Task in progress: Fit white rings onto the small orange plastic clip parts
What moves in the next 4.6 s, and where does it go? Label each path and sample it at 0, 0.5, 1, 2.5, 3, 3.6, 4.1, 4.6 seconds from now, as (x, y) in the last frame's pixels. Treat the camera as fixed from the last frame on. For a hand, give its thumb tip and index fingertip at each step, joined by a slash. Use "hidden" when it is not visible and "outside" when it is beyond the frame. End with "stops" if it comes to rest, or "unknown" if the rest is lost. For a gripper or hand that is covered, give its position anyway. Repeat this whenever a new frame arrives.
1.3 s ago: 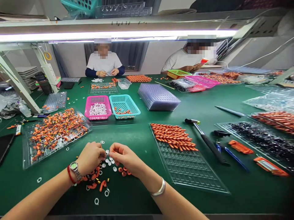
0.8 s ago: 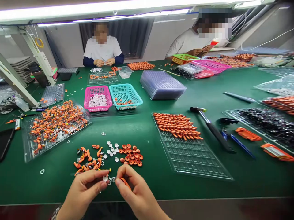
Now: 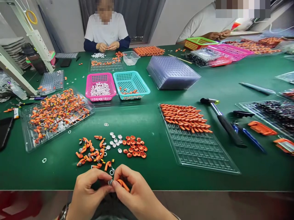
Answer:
orange plastic clip part: (121, 183) (122, 184) (122, 185) (122, 181) (135, 181) (145, 176) (139, 170) (132, 181)
small white plastic ring: (111, 182) (111, 184) (111, 185) (115, 178) (125, 179) (136, 174) (130, 167) (124, 178)
round orange plastic cap: hidden hidden hidden hidden hidden hidden (125, 157) (120, 163)
left hand: (112, 184)/(112, 182) (113, 185)/(111, 185) (112, 186)/(112, 185) (111, 185)/(106, 169) (115, 172)/(118, 173) (121, 150)/(129, 153) (119, 159)/(128, 160) (118, 168)/(119, 160)
right hand: (114, 183)/(117, 186) (114, 183)/(118, 188) (114, 184)/(118, 188) (120, 184)/(118, 181) (129, 180)/(130, 184) (139, 173)/(140, 179) (134, 167)/(132, 172) (130, 181)/(128, 183)

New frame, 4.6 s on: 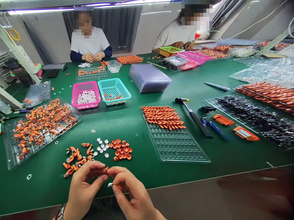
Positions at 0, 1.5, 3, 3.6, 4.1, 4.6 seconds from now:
orange plastic clip part: (118, 186) (117, 188) (110, 187) (112, 191) (106, 196) (108, 198)
small white plastic ring: (110, 185) (107, 187) (102, 191) (103, 195) hidden hidden
round orange plastic cap: (107, 170) (104, 188) (100, 192) (102, 196) (105, 195) (107, 196)
left hand: (105, 175)/(105, 168) (106, 193)/(107, 189) (101, 194)/(101, 190) (105, 198)/(105, 194) (108, 204)/(106, 191) (106, 202)/(106, 193)
right hand: (116, 188)/(113, 189) (110, 188)/(114, 192) (101, 192)/(102, 191) (103, 194)/(107, 193) (109, 201)/(107, 188) (110, 201)/(110, 191)

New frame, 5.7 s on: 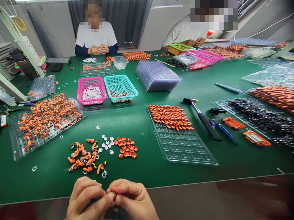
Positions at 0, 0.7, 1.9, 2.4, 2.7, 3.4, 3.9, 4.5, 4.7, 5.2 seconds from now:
orange plastic clip part: (113, 196) (114, 197) (113, 198) (112, 198) (112, 189) (113, 184) (120, 189) (118, 194) (118, 194) (118, 196)
round orange plastic cap: (113, 194) (114, 196) (112, 198) (111, 198) (110, 192) (113, 189) stops
left hand: (107, 200)/(113, 196) (106, 200)/(112, 196) (114, 204)/(115, 196) (113, 196)/(117, 195) (106, 189)/(111, 185) (109, 187)/(106, 189) (107, 189)/(108, 192) (111, 190)/(113, 194) stops
right hand: (114, 201)/(114, 193) (113, 203)/(115, 195) (114, 204)/(117, 188) (114, 205)/(111, 187) (116, 198)/(106, 187) (109, 204)/(115, 187) (110, 193)/(111, 186) (111, 191)/(112, 185) (111, 192)/(112, 187) (111, 192)/(114, 187)

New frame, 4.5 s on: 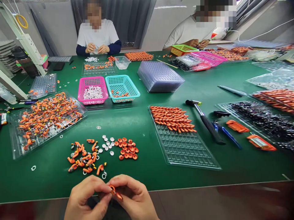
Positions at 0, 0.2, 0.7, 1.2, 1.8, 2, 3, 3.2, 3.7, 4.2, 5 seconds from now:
orange plastic clip part: (118, 196) (118, 196) (117, 198) (118, 200) (111, 191) (113, 191) (112, 189) (112, 188) (111, 190) (110, 191) (111, 194)
left hand: (110, 192)/(112, 196) (111, 192)/(113, 195) (112, 193)/(114, 196) (111, 196)/(117, 188) (106, 190)/(111, 187) (105, 189)/(112, 187) (105, 188)/(110, 187) (107, 190)/(113, 187) (112, 189)/(110, 198) unknown
right hand: (111, 193)/(112, 187) (110, 194)/(112, 188) (111, 193)/(114, 189) (114, 192)/(110, 191) (113, 198)/(113, 191) (114, 195)/(114, 192) (115, 193)/(113, 192) (116, 192)/(113, 192) (115, 194)/(114, 193) (114, 197)/(112, 194) (114, 202)/(113, 198)

